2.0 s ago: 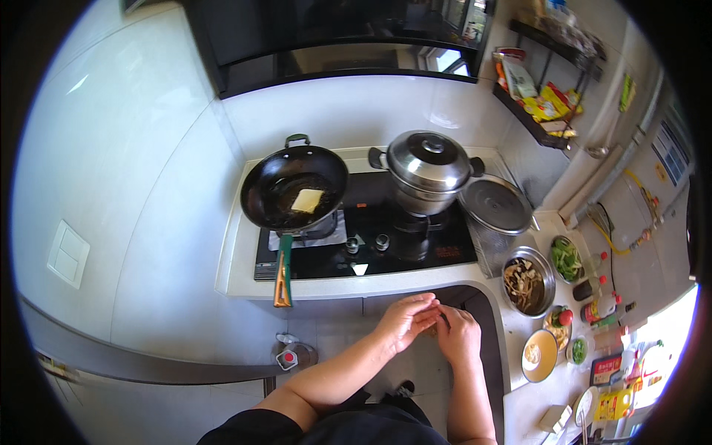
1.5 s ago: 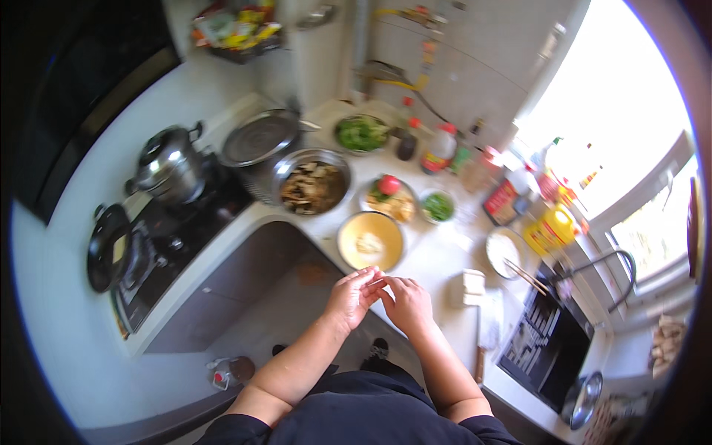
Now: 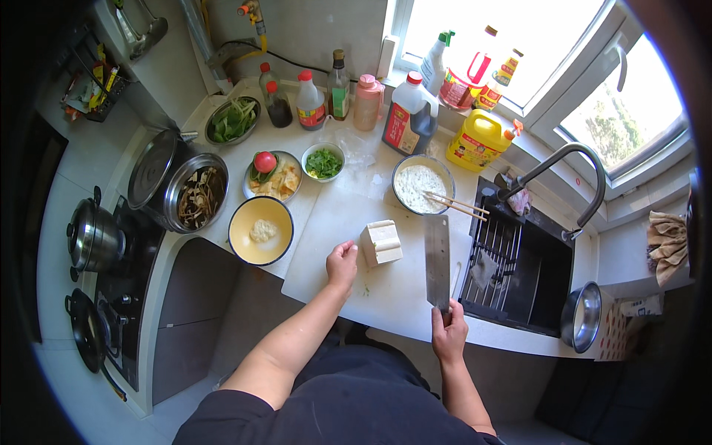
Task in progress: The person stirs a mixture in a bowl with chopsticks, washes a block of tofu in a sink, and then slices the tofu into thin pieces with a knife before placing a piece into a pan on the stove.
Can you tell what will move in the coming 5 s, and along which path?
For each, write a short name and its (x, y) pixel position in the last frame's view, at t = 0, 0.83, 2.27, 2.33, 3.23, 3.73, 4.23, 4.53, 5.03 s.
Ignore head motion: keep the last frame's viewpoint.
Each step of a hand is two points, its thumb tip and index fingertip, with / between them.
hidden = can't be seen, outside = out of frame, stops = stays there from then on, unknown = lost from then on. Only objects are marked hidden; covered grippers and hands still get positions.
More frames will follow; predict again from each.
steel cleaver: (438, 267) (399, 262) (389, 256) (389, 256) (384, 258) (380, 259) (390, 256) stops
left hand: (354, 245)/(352, 241) (367, 246)/(359, 239) (376, 246)/(364, 235) (376, 246)/(364, 235) (346, 233)/(363, 233) stops
right hand: (435, 310)/(444, 301) (409, 305)/(414, 294) (397, 301)/(405, 288) (396, 301)/(405, 288) (390, 301)/(397, 291) (384, 301)/(391, 294) (395, 299)/(401, 290) stops

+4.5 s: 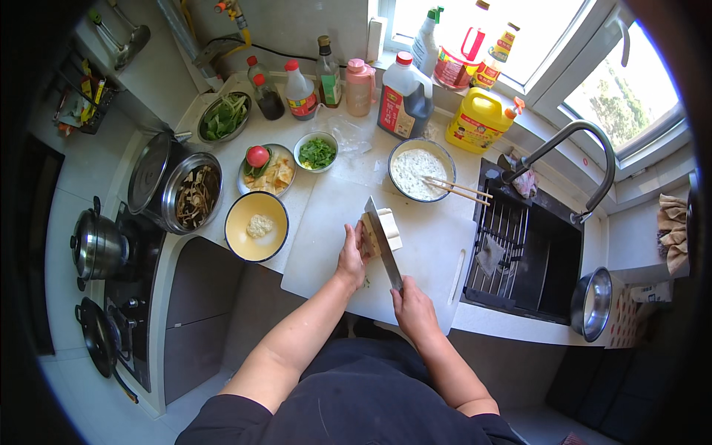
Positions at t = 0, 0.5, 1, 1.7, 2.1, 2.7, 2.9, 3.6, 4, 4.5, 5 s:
steel cleaver: (385, 248) (387, 248) (390, 247) (387, 249) (385, 249) (382, 248) (380, 249) (375, 249) (358, 248) (417, 248) (439, 260)
white tofu slice: hidden hidden hidden hidden hidden (368, 234) (367, 235) (361, 232) (343, 232) (339, 236) (351, 238)
left hand: (346, 223)/(363, 221) (345, 224)/(363, 220) (363, 227)/(363, 220) (370, 236)/(359, 222) (362, 230)/(363, 220) (355, 227)/(365, 219) (353, 226)/(365, 218) (365, 231)/(358, 217) (341, 226)/(344, 215) (309, 230)/(340, 219) (312, 226)/(356, 218)
right hand: (394, 291)/(401, 282) (396, 292)/(402, 281) (397, 293)/(404, 282) (396, 293)/(403, 282) (394, 291)/(401, 281) (389, 290)/(397, 281) (387, 289)/(396, 283) (382, 287)/(390, 283) (373, 293)/(380, 279) (421, 299)/(432, 277) (433, 303)/(446, 284)

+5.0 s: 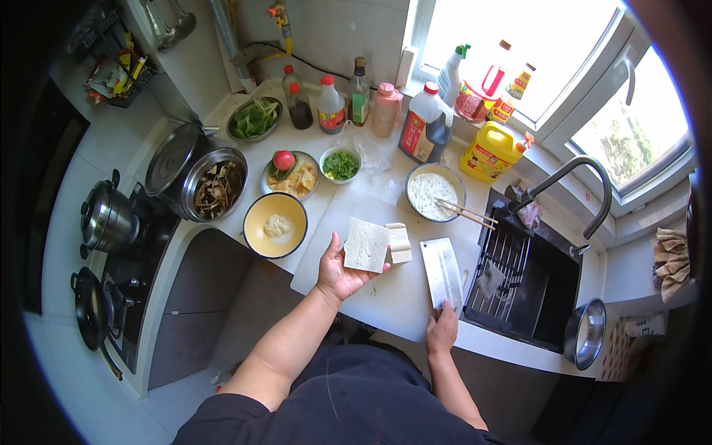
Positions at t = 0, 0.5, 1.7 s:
white tofu slice: (366, 246) (355, 265) (123, 336)
left hand: (331, 230)/(372, 228) (319, 249)/(361, 246) (119, 345)/(123, 339)
right hand: (433, 319)/(447, 302) (393, 274)/(403, 252) (116, 325)/(119, 323)

